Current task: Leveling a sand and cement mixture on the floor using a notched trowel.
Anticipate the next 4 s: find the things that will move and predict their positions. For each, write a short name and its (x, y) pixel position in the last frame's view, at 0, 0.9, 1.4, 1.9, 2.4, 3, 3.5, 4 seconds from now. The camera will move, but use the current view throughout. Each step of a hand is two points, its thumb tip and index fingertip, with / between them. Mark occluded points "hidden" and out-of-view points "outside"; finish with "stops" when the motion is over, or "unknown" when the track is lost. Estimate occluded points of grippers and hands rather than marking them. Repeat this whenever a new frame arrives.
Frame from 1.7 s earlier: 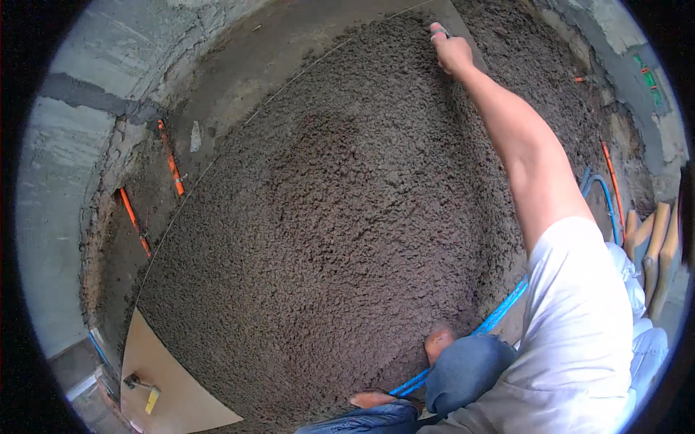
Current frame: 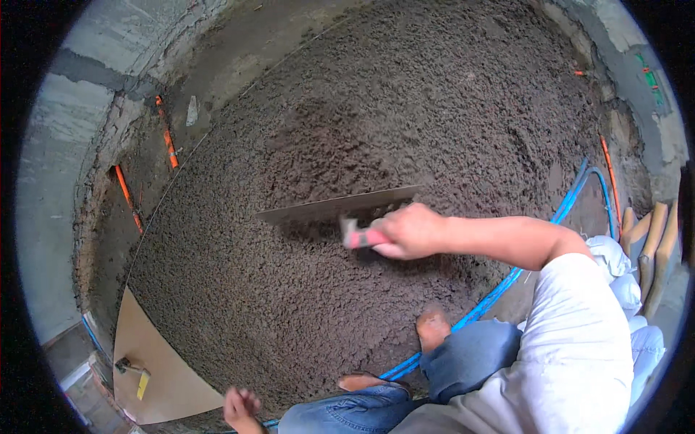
notched trowel with pink handle: (347, 213) (451, 72) (522, 129) (395, 179) (347, 293) (291, 363) (220, 313) (181, 300)
left hand: (238, 395)/(240, 391) (313, 424)/(314, 413) outside/(320, 423) outside/(326, 429) outside outside outside outside
right hand: (382, 248)/(384, 235) (442, 89)/(451, 96) (506, 151)/(515, 153) (412, 223)/(417, 215) (384, 318)/(382, 304) (315, 372)/(318, 364) (236, 327)/(242, 319) (199, 315)/(199, 305)

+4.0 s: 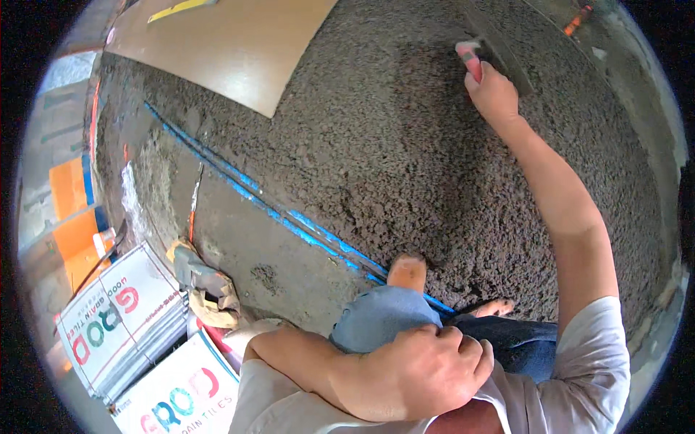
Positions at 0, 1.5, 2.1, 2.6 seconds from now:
notched trowel with pink handle: (484, 49) (387, 41) (501, 52) (582, 318)
left hand: (464, 376)/(480, 347) (440, 379)/(455, 355) (478, 347)/(492, 324) (440, 388)/(437, 380)
right hand: (470, 72)/(477, 71) (397, 84)/(406, 81) (494, 81)/(497, 83) (558, 329)/(554, 334)

